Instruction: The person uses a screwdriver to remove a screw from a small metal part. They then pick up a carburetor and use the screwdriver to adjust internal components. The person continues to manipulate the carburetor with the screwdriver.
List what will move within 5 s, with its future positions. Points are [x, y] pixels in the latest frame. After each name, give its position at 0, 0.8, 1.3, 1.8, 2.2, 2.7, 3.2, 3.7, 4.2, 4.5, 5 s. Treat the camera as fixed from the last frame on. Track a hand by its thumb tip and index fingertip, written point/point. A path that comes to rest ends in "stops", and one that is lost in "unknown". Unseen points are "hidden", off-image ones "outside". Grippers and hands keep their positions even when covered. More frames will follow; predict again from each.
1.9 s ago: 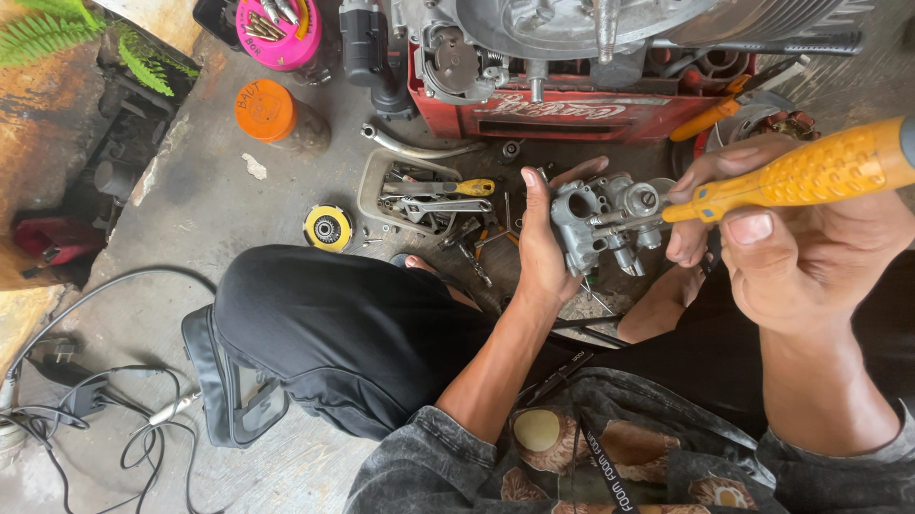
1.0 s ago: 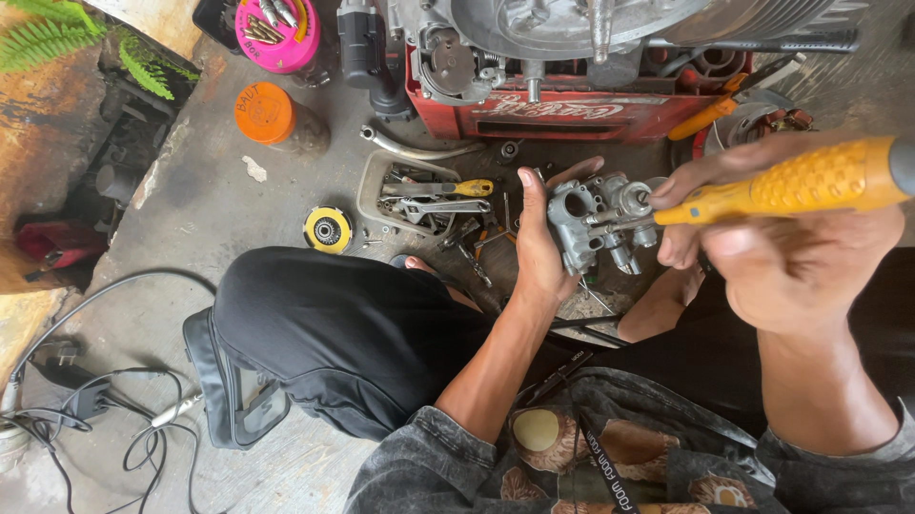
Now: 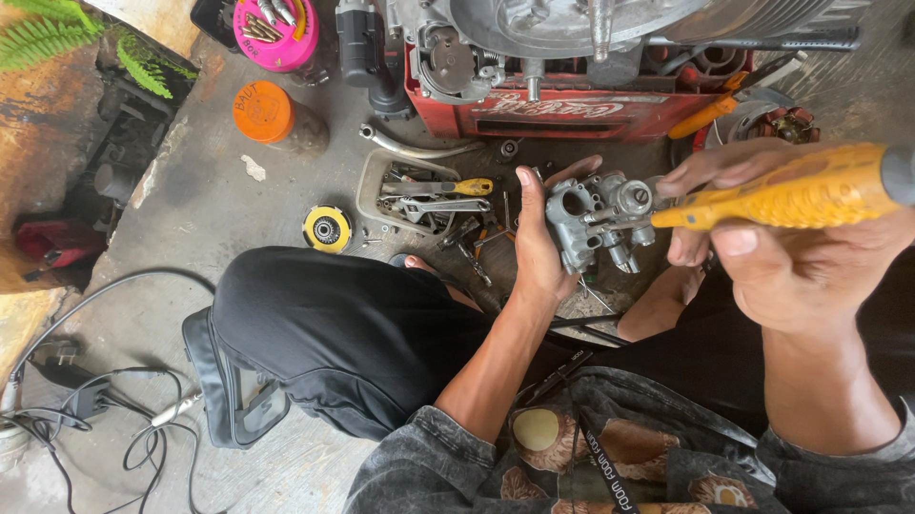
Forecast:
orange-yellow screwdriver with gray cap: [779, 196] [768, 179] [768, 184] [780, 189] [779, 193] [764, 189] [771, 192] [787, 197] [777, 197] [769, 180] [765, 197]
right hand: [722, 223]/[728, 185] [731, 209]/[714, 157] [727, 218]/[712, 171] [719, 214]/[714, 176] [693, 214]/[723, 165] [699, 216]/[731, 203] [695, 220]/[710, 185] [739, 216]/[709, 170] [656, 220]/[724, 180] [714, 212]/[689, 168] [673, 223]/[697, 211]

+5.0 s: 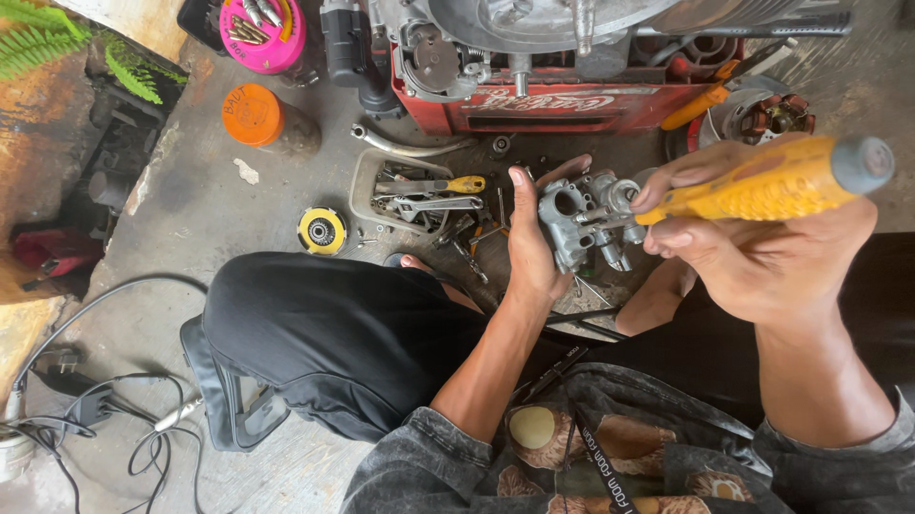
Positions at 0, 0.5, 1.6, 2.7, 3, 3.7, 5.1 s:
gray metal carburetor: [592, 220] [589, 220] [588, 220] [587, 219] [587, 219] [570, 204] [573, 210]
orange-yellow screwdriver with gray cap: [748, 191] [742, 178] [759, 196] [751, 185] [754, 192] [721, 228] [696, 243]
left hand: [513, 173]/[587, 161] [511, 171]/[585, 160] [508, 173]/[582, 161] [510, 171]/[583, 162] [510, 171]/[582, 164] [496, 164]/[557, 141] [500, 159]/[569, 158]
right hand: [656, 219]/[680, 206] [683, 211]/[669, 167] [661, 221]/[698, 189] [701, 207]/[849, 114] [685, 202]/[697, 203] [676, 246]/[746, 206] [719, 267]/[722, 201]

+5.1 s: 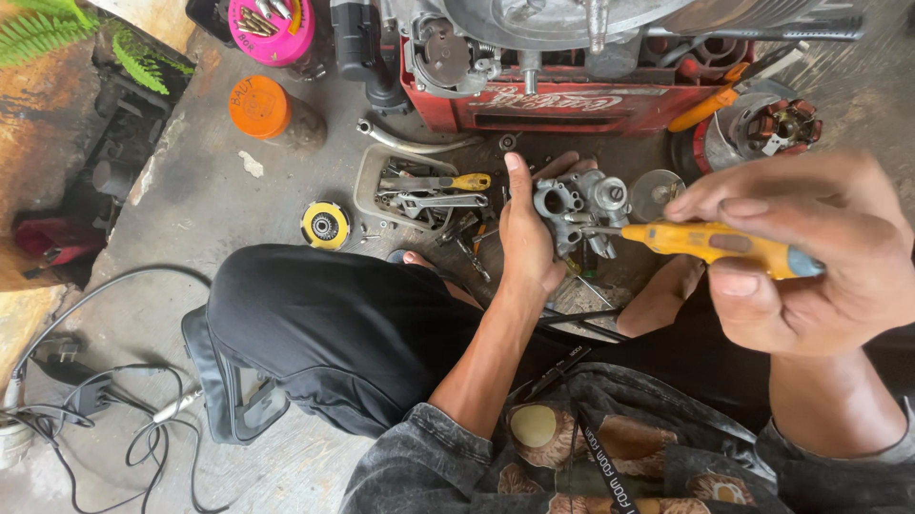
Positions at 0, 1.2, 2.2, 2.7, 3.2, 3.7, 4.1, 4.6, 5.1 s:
gray metal carburetor: [580, 210] [612, 231] [619, 238] [612, 234] [581, 212] [568, 206] [564, 205] [569, 215] [559, 212]
orange-yellow screwdriver with gray cap: [709, 243] [750, 262] [770, 267] [763, 268] [649, 255] [652, 246] [693, 233] [774, 207] [685, 233]
left hand: [509, 157]/[578, 158] [551, 160]/[617, 182] [567, 166]/[623, 192] [561, 161]/[621, 185] [513, 163]/[588, 150] [489, 174]/[558, 141] [481, 176]/[551, 137] [485, 171]/[564, 140] [473, 173]/[553, 136]
right hand: [732, 267]/[737, 201] [766, 221]/[749, 287] [855, 250]/[782, 291] [826, 273]/[774, 294] [584, 274]/[604, 229] [586, 257]/[594, 265] [622, 242]/[605, 232] [690, 192]/[682, 168] [611, 245]/[619, 205]

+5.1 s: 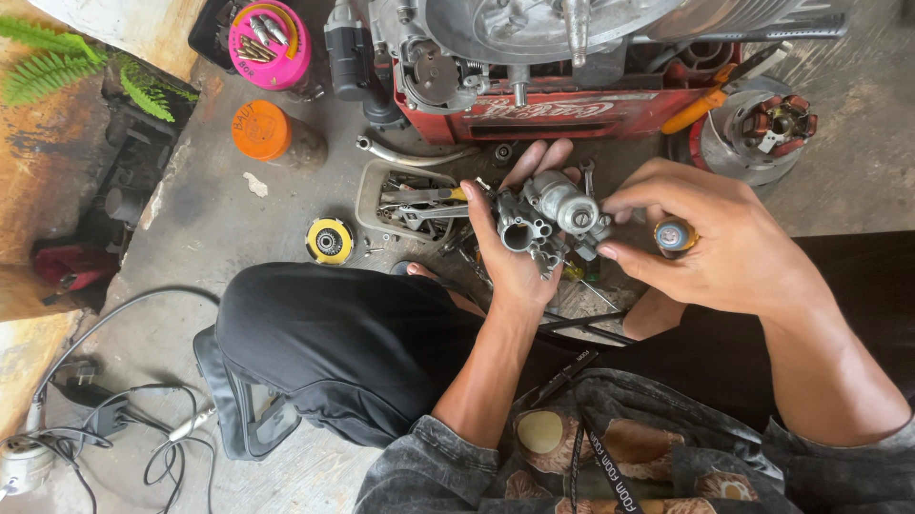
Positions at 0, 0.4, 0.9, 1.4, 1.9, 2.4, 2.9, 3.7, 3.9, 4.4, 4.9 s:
gray metal carburetor: [552, 220] [549, 218] [543, 215] [526, 213] [527, 213] [536, 213] [504, 210] [511, 204] [515, 208] [516, 207] [509, 208]
orange-yellow screwdriver with gray cap: [673, 237] [646, 240] [624, 245] [632, 236] [626, 232] [622, 232] [616, 232] [591, 254] [598, 239] [600, 232] [605, 231]
left hand: [466, 185]/[543, 146] [461, 188]/[533, 144] [455, 191]/[522, 143] [437, 209]/[484, 149] [454, 207]/[484, 154] [463, 197]/[499, 153] [432, 195]/[472, 149] [440, 195]/[475, 143] [440, 198]/[475, 146] [435, 199]/[475, 148] [431, 201]/[470, 148]
right hand: [602, 251]/[607, 212] [595, 275]/[613, 199] [596, 232]/[618, 238] [574, 233]/[590, 213] [585, 222]/[597, 221] [592, 227]/[615, 238] [566, 240]/[577, 224] [550, 238]/[541, 244] [561, 237]/[549, 245] [556, 238]/[562, 246] [569, 243]/[573, 246]

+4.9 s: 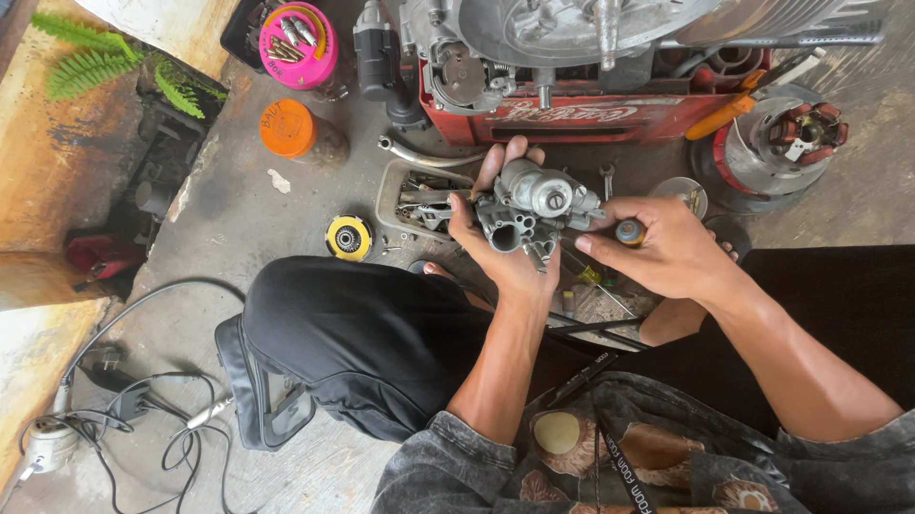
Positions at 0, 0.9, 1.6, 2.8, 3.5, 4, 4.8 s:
gray metal carburetor: [532, 208] [549, 205] [507, 189] [581, 214] [584, 215] [587, 219] [601, 228]
orange-yellow screwdriver with gray cap: [629, 233] [631, 230] [725, 157] hidden [732, 202] [731, 210] [730, 236]
small brass carburetor jet: hidden hidden hidden [680, 197] [690, 181] [686, 189] [660, 220]
left hand: [455, 200]/[495, 149] [457, 203]/[515, 148] [419, 186]/[472, 144] [507, 185]/[564, 161] [510, 186]/[572, 164] [514, 186]/[579, 168] [534, 185]/[605, 173]
right hand: [591, 244]/[595, 247] [586, 247]/[581, 219] [659, 141]/[643, 142] [684, 190]/[715, 188] [701, 159]/[706, 166] [702, 182]/[694, 170] [654, 228]/[669, 209]

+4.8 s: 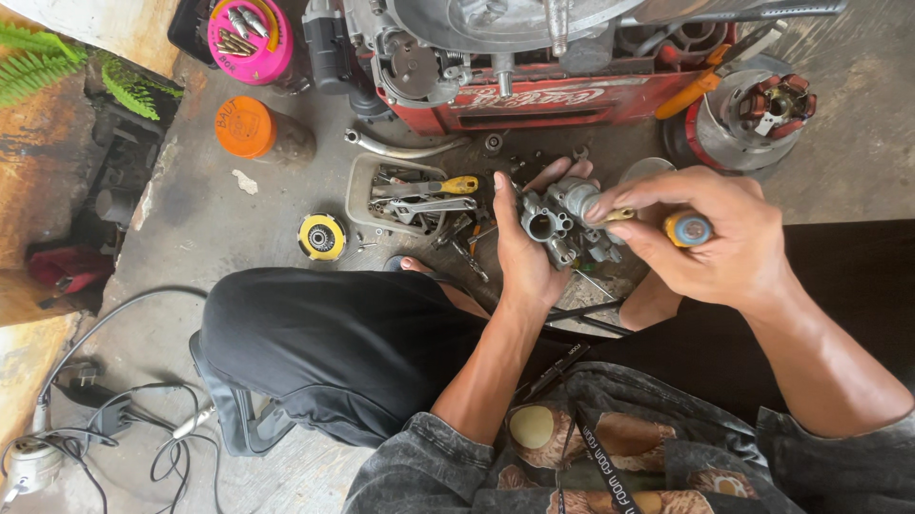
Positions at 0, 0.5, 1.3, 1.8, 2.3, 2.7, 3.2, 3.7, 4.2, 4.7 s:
gray metal carburetor: [568, 220] [564, 220] [560, 222] [570, 219] [571, 219] [550, 209] [467, 195] [438, 203] [450, 203] [467, 199]
orange-yellow screwdriver with gray cap: [688, 230] [636, 244] [621, 258] [716, 212] [745, 200] [706, 195] [587, 144] [523, 209] [532, 255] [532, 255]
yellow and black long screwdriver: [566, 260] [566, 260] [566, 260] [566, 260] [566, 260] [566, 260] [566, 260] [566, 260] [566, 262] [550, 190]
small brass carburetor jet: [618, 216] [581, 228] hidden hidden hidden hidden hidden hidden hidden hidden
left hand: [497, 179]/[569, 162] [498, 179]/[570, 165] [494, 183]/[564, 164] [492, 179]/[564, 162] [496, 180]/[564, 163] [477, 175]/[541, 155] [387, 182]/[439, 144] [358, 193]/[409, 148] [367, 190]/[422, 145] [380, 187]/[439, 145]
right hand: [612, 224]/[625, 204] [584, 231]/[581, 218] [580, 229]/[576, 231] [696, 210]/[683, 183] [754, 209]/[770, 207] [737, 210]/[820, 157] [590, 184]/[594, 147] [549, 229]/[544, 209] [544, 259]/[554, 232] [545, 214]/[563, 188]

